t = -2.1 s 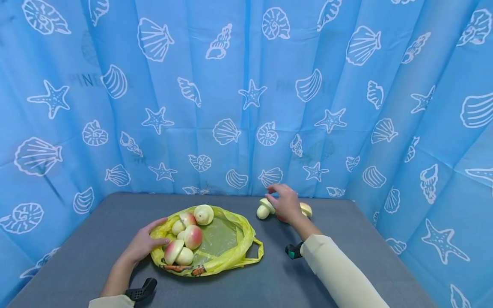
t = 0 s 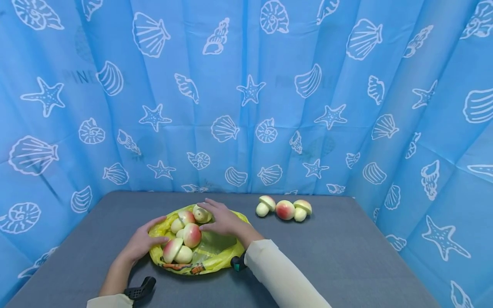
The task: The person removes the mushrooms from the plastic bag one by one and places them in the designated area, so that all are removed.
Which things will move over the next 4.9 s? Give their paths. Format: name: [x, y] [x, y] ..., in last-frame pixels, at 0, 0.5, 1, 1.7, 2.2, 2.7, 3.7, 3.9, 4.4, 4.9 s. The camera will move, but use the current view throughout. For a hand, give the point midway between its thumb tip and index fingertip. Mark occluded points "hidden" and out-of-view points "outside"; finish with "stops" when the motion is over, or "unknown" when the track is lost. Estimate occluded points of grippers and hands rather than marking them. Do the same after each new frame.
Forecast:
cream mushroom with red cap: [202, 214] [205, 217] [207, 224] [212, 227] [219, 226] [237, 218] [282, 216] [289, 214] [298, 199] [307, 191]
right hand: [203, 217] [204, 223] [207, 230] [213, 235] [220, 232] [238, 222] [285, 218] [291, 215] [301, 201] [310, 194]

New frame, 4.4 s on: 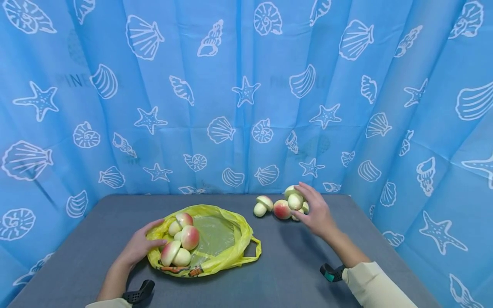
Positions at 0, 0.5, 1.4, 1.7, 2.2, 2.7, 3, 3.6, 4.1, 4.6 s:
cream mushroom with red cap: [295, 198] [303, 190] [315, 197] [319, 201] [318, 203] [318, 207] stops
right hand: [298, 200] [306, 193] [318, 198] [322, 200] [321, 203] [320, 206] [319, 207] [317, 205] [315, 199] [302, 197]

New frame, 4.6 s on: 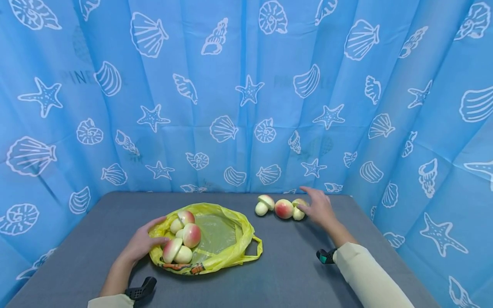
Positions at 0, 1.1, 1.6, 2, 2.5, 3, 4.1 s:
right hand: [304, 197] [271, 210] [256, 220] [245, 226] [230, 229] [210, 228] [190, 240]

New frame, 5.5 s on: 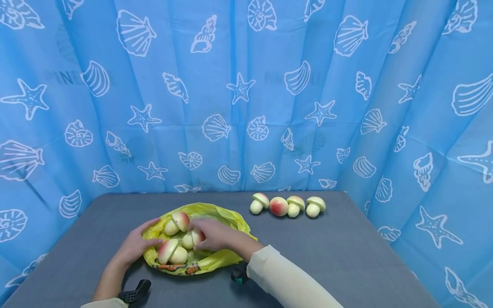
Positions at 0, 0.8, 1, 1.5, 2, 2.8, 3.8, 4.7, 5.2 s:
cream mushroom with red cap: [193, 240] [210, 225] [215, 220] [235, 206] [259, 197] [289, 195] [312, 218] [323, 225] [335, 223]
right hand: [196, 240] [212, 226] [216, 220] [237, 206] [262, 196] [293, 195] [315, 217] [328, 223] [339, 220]

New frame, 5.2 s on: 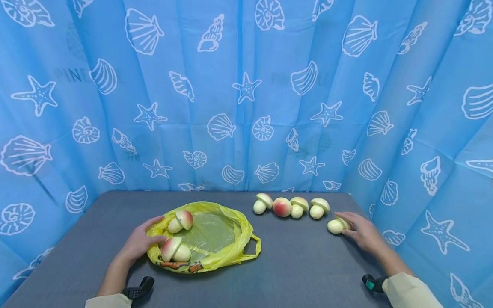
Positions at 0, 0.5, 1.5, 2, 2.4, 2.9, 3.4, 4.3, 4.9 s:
right hand: [343, 223] [343, 220] [344, 214] [345, 214] [347, 211] [346, 205] [335, 196] [290, 187] [263, 190]

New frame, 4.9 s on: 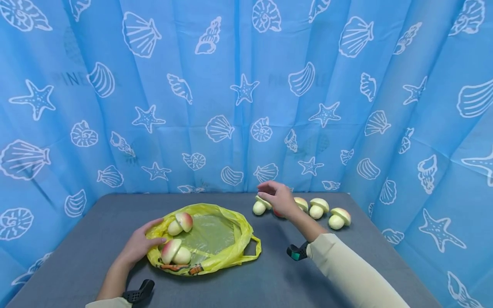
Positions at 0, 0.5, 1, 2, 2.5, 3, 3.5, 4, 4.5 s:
cream mushroom with red cap: [175, 252] [175, 252] [175, 252] [175, 252] [173, 253] [177, 255] [183, 256] [195, 240] [209, 223]
right hand: [262, 191] [243, 201] [220, 215] [183, 243] [176, 251] [180, 255] [186, 256] [196, 241] [212, 224]

